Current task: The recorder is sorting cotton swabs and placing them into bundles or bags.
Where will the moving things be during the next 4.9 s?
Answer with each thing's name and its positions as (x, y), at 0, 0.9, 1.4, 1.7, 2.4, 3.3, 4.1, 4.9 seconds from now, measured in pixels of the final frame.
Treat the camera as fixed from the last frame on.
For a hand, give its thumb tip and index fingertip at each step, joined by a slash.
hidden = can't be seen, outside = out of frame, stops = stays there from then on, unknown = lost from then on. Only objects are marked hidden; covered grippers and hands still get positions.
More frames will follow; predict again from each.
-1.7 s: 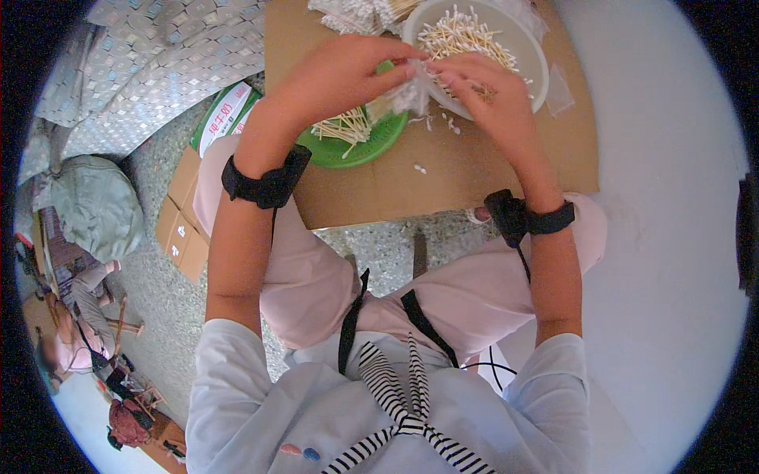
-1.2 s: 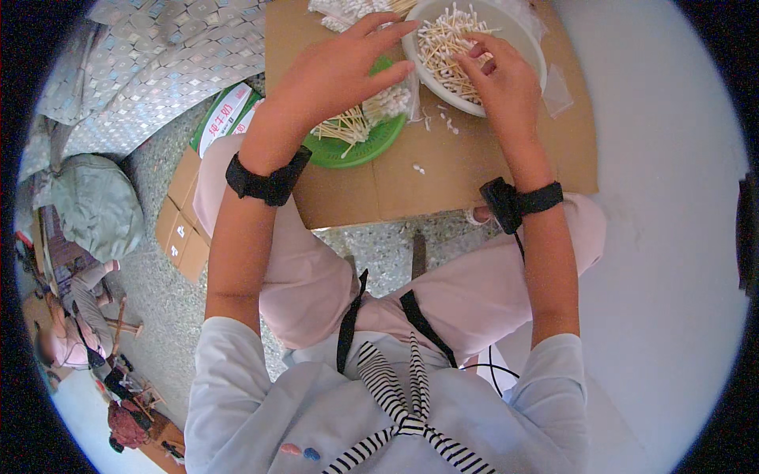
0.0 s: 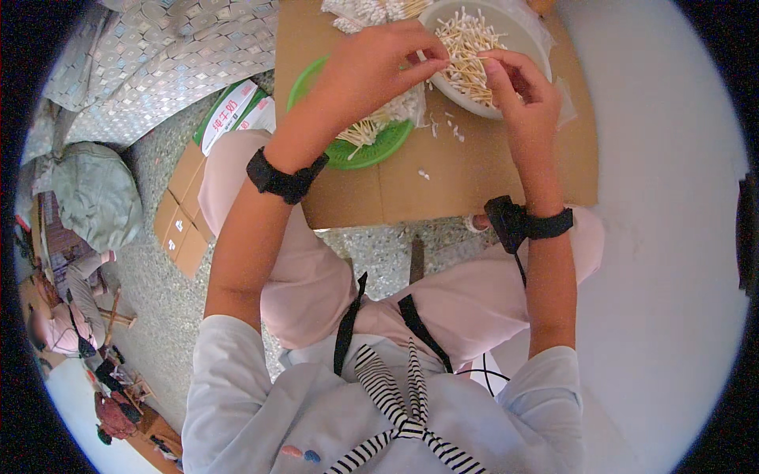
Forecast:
clear plastic bag of cotton swabs: (401, 108) (401, 108) (401, 108) (401, 108) (401, 108) (402, 98) (405, 101) (385, 93)
wooden cotton swab: hidden hidden (484, 64) (471, 51) (488, 55) (452, 70) hidden hidden
left hand: (440, 68)/(438, 56) (389, 77)/(389, 57) (462, 83)/(458, 69) (452, 74)/(450, 50) (458, 62)/(456, 41) (399, 94)/(411, 59) (414, 87)/(420, 59) (394, 87)/(401, 45)
right hand: (487, 66)/(486, 58) (488, 84)/(490, 74) (497, 61)/(501, 45) (500, 60)/(501, 46) (514, 59)/(513, 47) (486, 69)/(490, 62) (440, 89)/(437, 48) (475, 87)/(481, 58)

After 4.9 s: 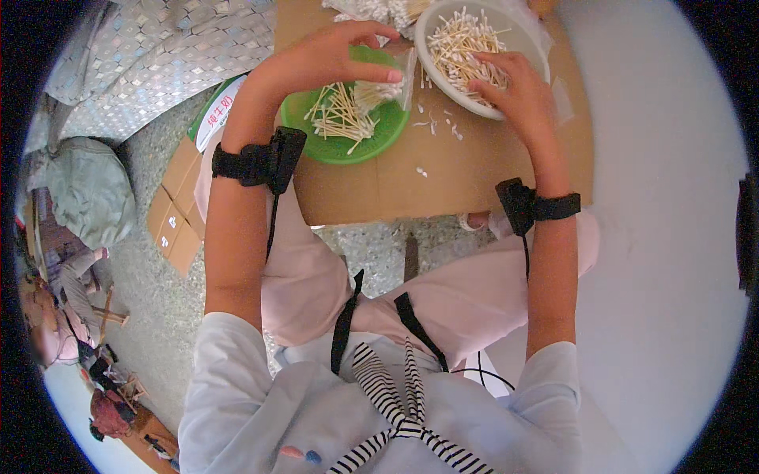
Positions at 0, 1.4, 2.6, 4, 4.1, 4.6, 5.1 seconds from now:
clear plastic bag of cotton swabs: (384, 88) (401, 92) stops
white bowl of cotton swabs: (482, 57) (488, 66) stops
wooden cotton swab: hidden hidden hidden (486, 91) (496, 91) (468, 79) (485, 66)
left hand: (393, 82)/(401, 41) (400, 33)/(392, 31) (379, 21)/(373, 19) (467, 101)/(467, 97) (475, 105)/(475, 102) (460, 79)/(454, 71) (459, 81)/(465, 58)
right hand: (473, 84)/(481, 56) (483, 59)/(510, 35) (521, 51)/(518, 34) (487, 87)/(488, 82) (497, 83)/(500, 79) (484, 97)/(485, 92) (496, 76)/(495, 72)

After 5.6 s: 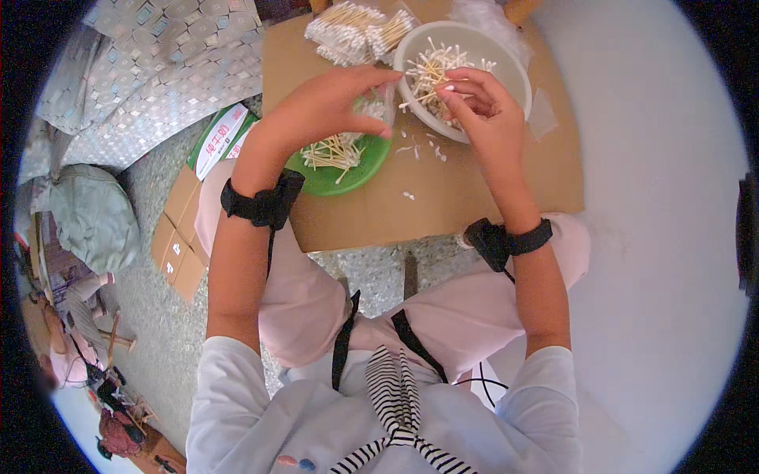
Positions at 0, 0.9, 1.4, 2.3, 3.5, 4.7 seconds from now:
clear plastic bag of cotton swabs: (372, 115) (377, 122) (381, 133) stops
wooden cotton swab: hidden hidden hidden (467, 82) (450, 82) hidden
left hand: (384, 135)/(405, 73) (393, 104)/(399, 73) (398, 79)/(401, 63) (435, 90)/(435, 88) (389, 128)/(400, 65) (419, 139)/(438, 72)
right hand: (441, 93)/(445, 75) (500, 92)/(489, 74) (517, 97)/(521, 92) (471, 91)/(472, 84) (467, 85)/(467, 76) (477, 103)/(480, 77)

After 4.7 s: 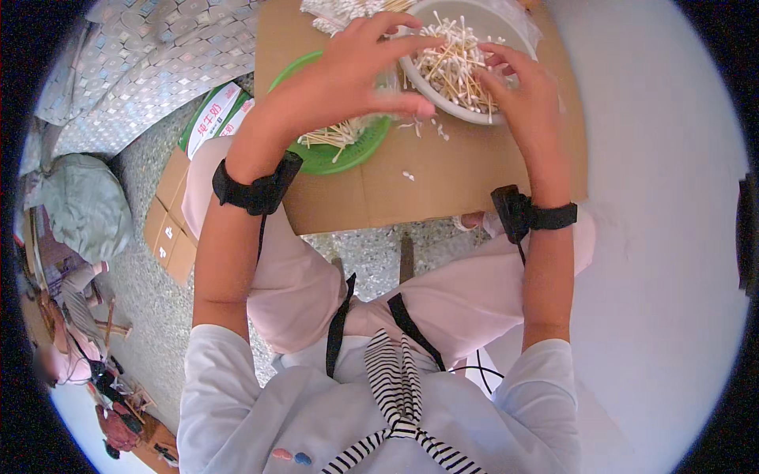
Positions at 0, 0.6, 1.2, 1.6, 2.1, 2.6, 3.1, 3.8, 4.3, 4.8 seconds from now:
wooden cotton swab: hidden (507, 44) (443, 50) (463, 49) (420, 92) (413, 86) hidden hidden hidden hidden
left hand: (419, 111)/(441, 43) (433, 79)/(433, 41) (435, 47)/(426, 36) (438, 58)/(441, 38) (399, 127)/(416, 58) (403, 117)/(420, 61) (407, 123)/(425, 74) (416, 101)/(424, 66) (418, 97)/(423, 71) (422, 96)/(424, 76)
right hand: (481, 78)/(485, 52) (516, 45)/(515, 36) (458, 67)/(458, 55) (480, 59)/(485, 35) (438, 91)/(448, 40) (430, 91)/(436, 61) (408, 102)/(404, 88) (476, 69)/(482, 63) (471, 57)/(473, 54) (458, 62)/(465, 55)

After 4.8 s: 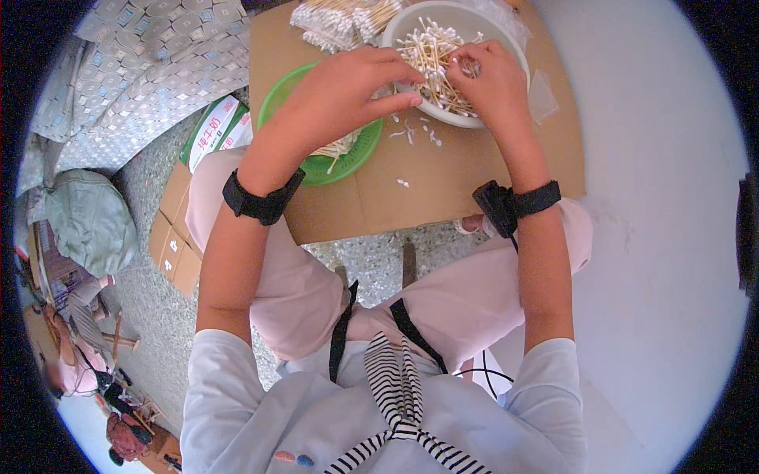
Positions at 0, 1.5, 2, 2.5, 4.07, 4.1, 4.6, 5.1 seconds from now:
wooden cotton swab: hidden (431, 53) (434, 51) (446, 51) hidden hidden hidden hidden
left hand: (413, 104)/(415, 84) (412, 60)/(418, 39) (403, 48)/(401, 50) (407, 58)/(403, 56) (376, 83)/(362, 84) (373, 86)/(358, 87) (341, 76)/(331, 72) (421, 65)/(414, 52)
right hand: (449, 68)/(456, 60) (434, 68)/(434, 60) (437, 64)/(429, 57) (454, 57)/(429, 63) (492, 52)/(492, 42) (489, 56)/(491, 45) (470, 55)/(472, 50) (462, 51)/(461, 37)

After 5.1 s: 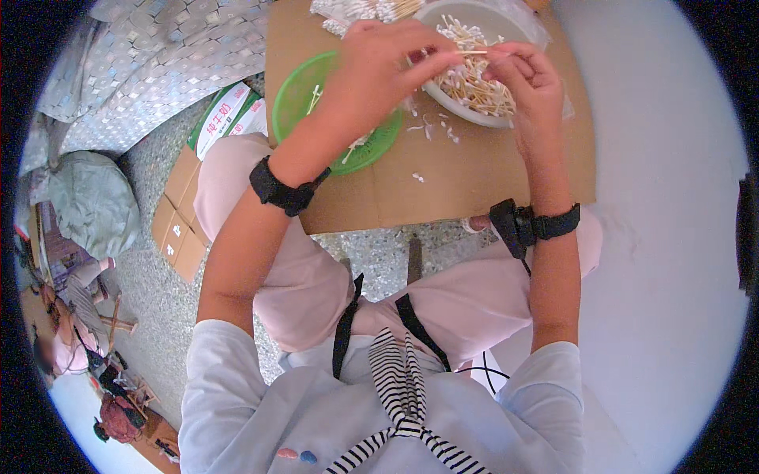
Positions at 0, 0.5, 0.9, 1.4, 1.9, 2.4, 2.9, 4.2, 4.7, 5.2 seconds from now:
clear plastic bag of cotton swabs: (388, 100) (388, 100) (388, 100) (389, 95) (409, 76) (405, 78) (388, 108) stops
wooden cotton swab: (473, 52) (467, 44) (479, 53) (428, 71) (439, 72) hidden hidden hidden hidden hidden
wooden cotton swab: hidden hidden hidden hidden hidden hidden hidden (452, 64) (476, 46) (398, 14)
left hand: (450, 69)/(443, 55) (443, 52)/(444, 40) (443, 69)/(441, 50) (397, 104)/(410, 53) (418, 95)/(441, 40) (412, 88)/(430, 41) (404, 128)/(437, 60) (443, 49)/(428, 41) (448, 56)/(451, 41) (407, 27)/(404, 31)
right hand: (490, 58)/(489, 44) (485, 58)/(485, 47) (494, 57)/(496, 43) (449, 75)/(451, 64) (453, 73)/(456, 62) (458, 77)/(448, 68) (474, 83)/(476, 68) (450, 82)/(453, 73) (498, 57)/(497, 47) (461, 70)/(461, 49)

